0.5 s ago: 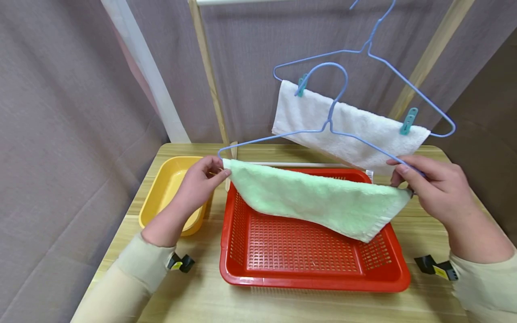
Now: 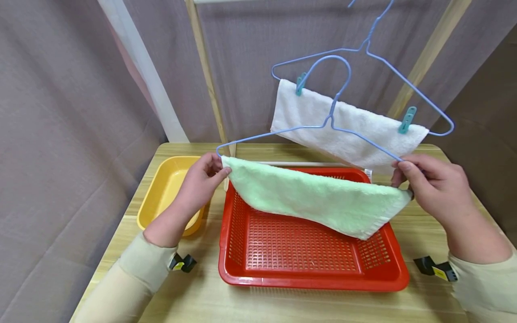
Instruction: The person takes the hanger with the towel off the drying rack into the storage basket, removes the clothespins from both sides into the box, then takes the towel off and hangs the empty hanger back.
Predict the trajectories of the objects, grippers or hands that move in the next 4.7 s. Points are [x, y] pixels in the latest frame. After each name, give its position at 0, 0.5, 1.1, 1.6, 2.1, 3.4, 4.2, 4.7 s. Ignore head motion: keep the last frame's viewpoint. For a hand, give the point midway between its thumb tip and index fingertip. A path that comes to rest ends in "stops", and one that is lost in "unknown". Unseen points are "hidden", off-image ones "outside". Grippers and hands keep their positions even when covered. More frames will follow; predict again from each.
blue wire hanger: [330, 120] [331, 124] [330, 124] [334, 116] [335, 115] [345, 109] [348, 107] [353, 105]
left hand: [237, 167] [238, 168] [237, 167] [237, 165] [238, 165] [246, 174] [247, 180] [246, 184]
right hand: [403, 167] [406, 171] [402, 171] [407, 166] [408, 165] [414, 163] [417, 163] [421, 163]

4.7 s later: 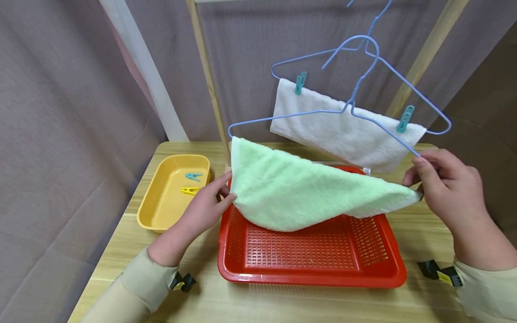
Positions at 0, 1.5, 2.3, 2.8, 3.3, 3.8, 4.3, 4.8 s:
light green towel: [313, 190] [307, 195] [305, 199] stops
blue wire hanger: [351, 104] [339, 113] [338, 115] [339, 115] stops
left hand: [246, 182] [234, 153] [236, 161] [236, 162] [237, 163] [237, 164] stops

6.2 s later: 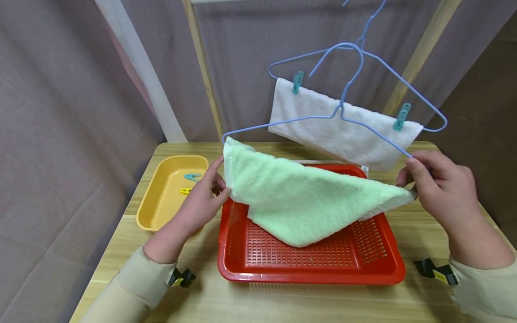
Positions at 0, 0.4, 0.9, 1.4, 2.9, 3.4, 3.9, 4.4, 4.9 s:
blue wire hanger: [341, 109] [343, 106] [338, 109] [335, 113] [329, 118] [330, 116] [330, 115] stops
left hand: [238, 172] [239, 173] [241, 172] [234, 158] [232, 165] [234, 170] [239, 176] [244, 181] [251, 194]
right hand: [411, 162] [411, 162] [407, 164] [406, 168] [400, 169] [398, 167] stops

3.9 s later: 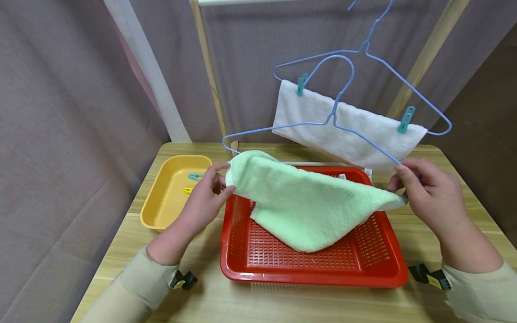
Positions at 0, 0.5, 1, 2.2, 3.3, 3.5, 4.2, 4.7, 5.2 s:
light green towel: [309, 204] [310, 204] [313, 203] [317, 204] stops
left hand: [241, 176] [247, 181] [253, 194] [255, 208] [259, 208] [262, 201] [270, 179] [280, 172] [282, 174]

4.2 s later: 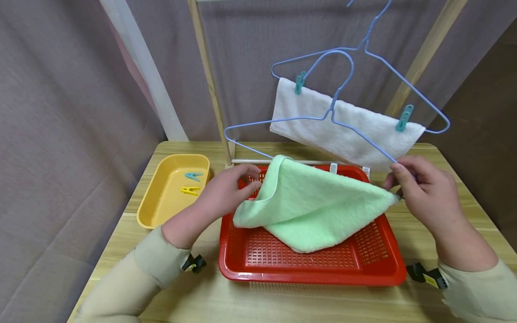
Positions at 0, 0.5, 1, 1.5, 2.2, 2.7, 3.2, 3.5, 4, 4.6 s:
light green towel: [315, 205] [314, 204] [314, 205] [314, 203] [316, 201] [311, 205] [303, 229] stops
blue wire hanger: [331, 112] [330, 113] [331, 113] [334, 109] [337, 108] [340, 106] [340, 109] [335, 111] [320, 108] [303, 86]
left hand: [269, 178] [279, 171] [280, 172] [283, 180] [281, 189] [281, 196] [276, 198] [273, 195] [253, 168] [227, 120]
right hand: [397, 167] [397, 168] [397, 168] [399, 167] [400, 166] [401, 167] [400, 168] [399, 168] [394, 162] [372, 137]

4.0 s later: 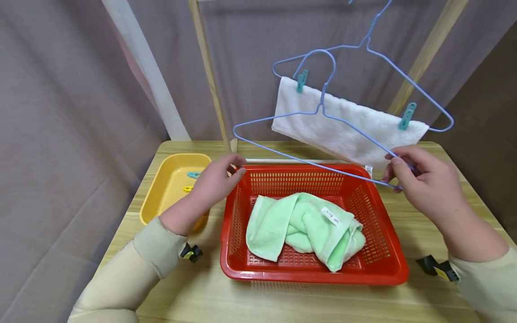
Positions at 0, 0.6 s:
blue wire hanger: [322, 107] [304, 84]
left hand: [254, 167] [228, 119]
right hand: [396, 161] [374, 135]

